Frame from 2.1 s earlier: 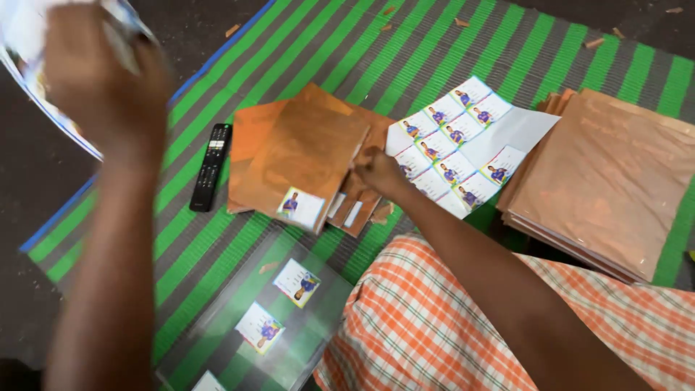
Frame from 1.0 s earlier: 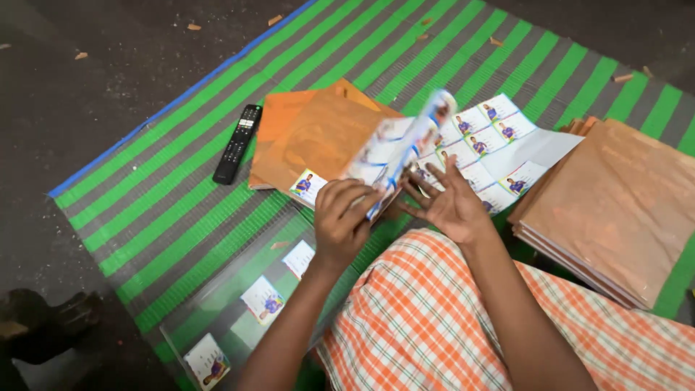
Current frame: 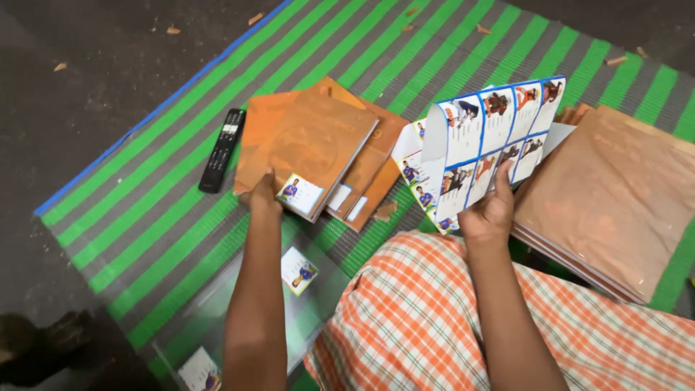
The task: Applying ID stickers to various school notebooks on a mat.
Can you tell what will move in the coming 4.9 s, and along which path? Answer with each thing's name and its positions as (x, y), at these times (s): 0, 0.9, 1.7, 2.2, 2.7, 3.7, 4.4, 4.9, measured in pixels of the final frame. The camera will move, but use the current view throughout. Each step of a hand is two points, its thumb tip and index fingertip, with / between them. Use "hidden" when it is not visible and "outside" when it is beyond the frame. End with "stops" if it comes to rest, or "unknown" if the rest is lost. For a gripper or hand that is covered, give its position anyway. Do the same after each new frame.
blue-bordered anime sticker sheet: (492, 141) (503, 148) (528, 155) (533, 154) (545, 150) outside outside outside
cricketer sticker sheet: (418, 174) (418, 174) (418, 174) (418, 174) (418, 174) (418, 174) (447, 149) (476, 123)
brown Social Science book: (313, 152) (326, 171) (328, 145) (333, 156) (333, 156) hidden hidden hidden
orange-covered book with round emblem: (261, 125) (261, 125) (261, 125) (310, 83) (260, 46) (287, 186) stops
left hand: (267, 167)/(253, 168) (273, 186)/(267, 196) (293, 89)/(268, 81) (297, 104)/(273, 77) (220, 13)/(220, 18) (402, 175)/(392, 179) (412, 156)/(424, 161) (447, 140)/(459, 119)
right hand: (507, 160)/(488, 145) (519, 171)/(504, 156) (539, 158)/(525, 140) (541, 149)/(528, 133) (548, 163)/(537, 145) outside outside outside

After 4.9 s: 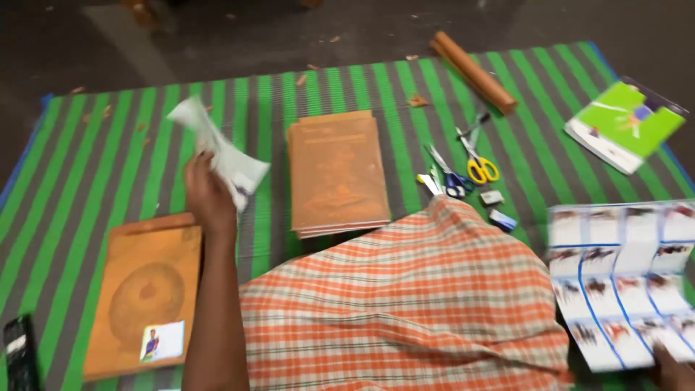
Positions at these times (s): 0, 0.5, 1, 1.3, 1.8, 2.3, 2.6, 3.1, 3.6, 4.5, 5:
blue-bordered anime sticker sheet: (628, 280) (548, 240) stops
cricketer sticker sheet: (223, 152) (273, 126) (322, 171) (343, 171) (343, 174) (339, 178) (350, 169) (360, 155) (361, 159) (372, 172) (381, 173)
left hand: (214, 174)/(208, 156) (223, 161)/(191, 129) (289, 182)/(263, 155) (298, 190)/(284, 179) (297, 202)/(288, 191) (292, 190)/(289, 183) (299, 203)/(293, 186) (311, 191)/(312, 184) (320, 190)/(324, 185) (314, 197)/(306, 169) (322, 204)/(329, 165)

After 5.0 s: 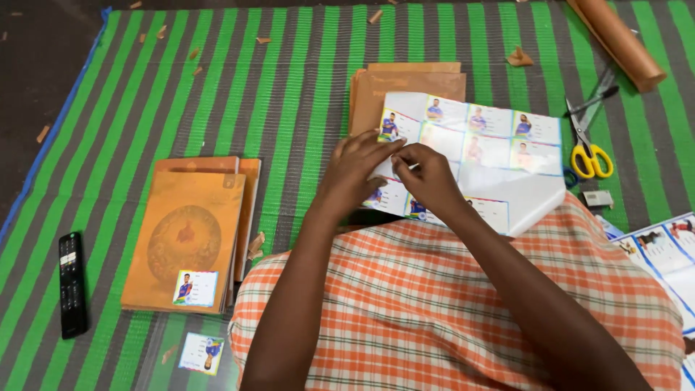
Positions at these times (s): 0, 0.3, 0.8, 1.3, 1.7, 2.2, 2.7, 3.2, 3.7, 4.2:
left hand: (380, 181)/(397, 136) (379, 184)/(390, 165) (378, 174)/(380, 168) (382, 177)/(388, 166) (379, 183)/(386, 172) (384, 173)/(380, 171) (383, 168)/(379, 168) (383, 168)/(379, 168) (379, 171)/(385, 166) (394, 181)/(398, 168)
right hand: (397, 161)/(396, 158) (412, 174)/(413, 166) (411, 193)/(413, 171) (411, 195)/(412, 171) (411, 195)/(413, 172) (413, 196)/(411, 172) (410, 202)/(409, 170) (412, 193)/(409, 170) stops

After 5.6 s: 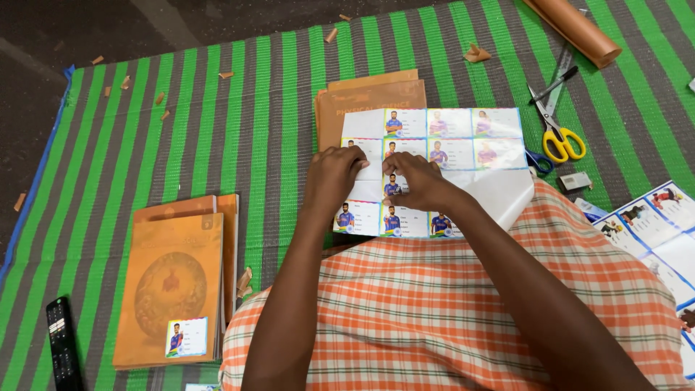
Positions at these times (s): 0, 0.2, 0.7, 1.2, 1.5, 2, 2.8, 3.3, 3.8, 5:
cricketer sticker sheet: (430, 172) (432, 172) (433, 175) (436, 175) (435, 175) (441, 170) (325, 169) (219, 245) (213, 226) (213, 226)
single cricketer name sticker: hidden hidden hidden (365, 180) (358, 169) (369, 171) (397, 159) (394, 189) (391, 177) (382, 182)
left hand: (367, 164)/(361, 163) (367, 157)/(360, 159) (362, 160)/(356, 163) (366, 185)/(362, 181) (342, 174)/(344, 173) (368, 177)/(352, 162) (264, 208)/(249, 204) (192, 226)/(162, 212) (382, 175)/(377, 172) (370, 177)/(362, 176)
right hand: (387, 207)/(387, 172) (387, 209)/(386, 171) (388, 210)/(387, 171) (390, 210)/(387, 170) (390, 211)/(388, 172) (384, 169)/(380, 168) (409, 148)/(412, 143) (404, 172)/(401, 167) (403, 187)/(400, 170) (403, 190)/(422, 140)

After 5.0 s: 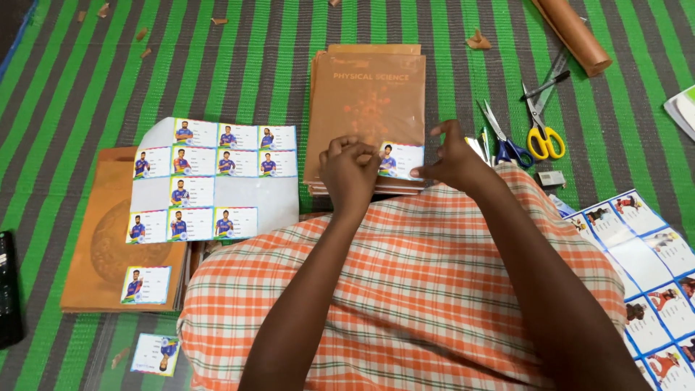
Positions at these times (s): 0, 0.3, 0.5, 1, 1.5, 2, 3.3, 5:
cricketer sticker sheet: (214, 180) (214, 180) (214, 180) (214, 180) (214, 180) (214, 180) (215, 195) (190, 105)
brown Physical Science book: (367, 117) (367, 117) (367, 117) (367, 117) (367, 117) (367, 117) (396, 146) (49, 255)
single cricketer name sticker: (401, 161) (401, 160) (400, 160) (400, 159) (415, 175) stops
left hand: (381, 156)/(373, 154) (379, 158)/(372, 156) (379, 158)/(372, 156) (378, 158)/(372, 155) (356, 157)/(322, 135) (363, 162)/(332, 137) (187, 218)/(128, 218) outside
right hand: (411, 174)/(436, 128) (409, 176)/(435, 139) (409, 175)/(433, 139) (410, 175)/(431, 139) (444, 183)/(465, 156) (431, 147)/(445, 165) (430, 164)/(439, 162) (272, 220)/(272, 191)

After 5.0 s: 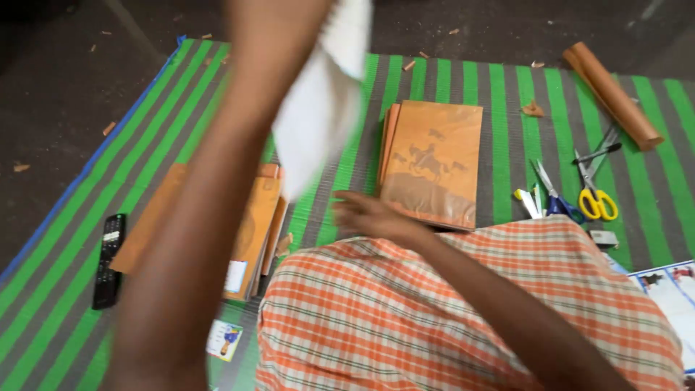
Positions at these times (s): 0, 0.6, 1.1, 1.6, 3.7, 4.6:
blue-bordered anime sticker sheet: (671, 299) (671, 299) (671, 299) (671, 299) (631, 135) (429, 160)
cricketer sticker sheet: (324, 98) (426, 79) (411, 155) (434, 158) (302, 125) (313, 125)
brown Physical Science book: (152, 217) (152, 217) (161, 208) (204, 188) (217, 232) (217, 232)
left hand: outside (338, 90)/(330, 78) (204, 215)/(175, 198) (205, 222)/(198, 218) (343, 156)/(340, 170) (375, 161)/(371, 162)
right hand: (335, 213)/(334, 195) (483, 146)/(467, 146) (460, 180)/(472, 173) (604, 193)/(631, 187) (645, 167)/(672, 157) (497, 172)/(506, 163)

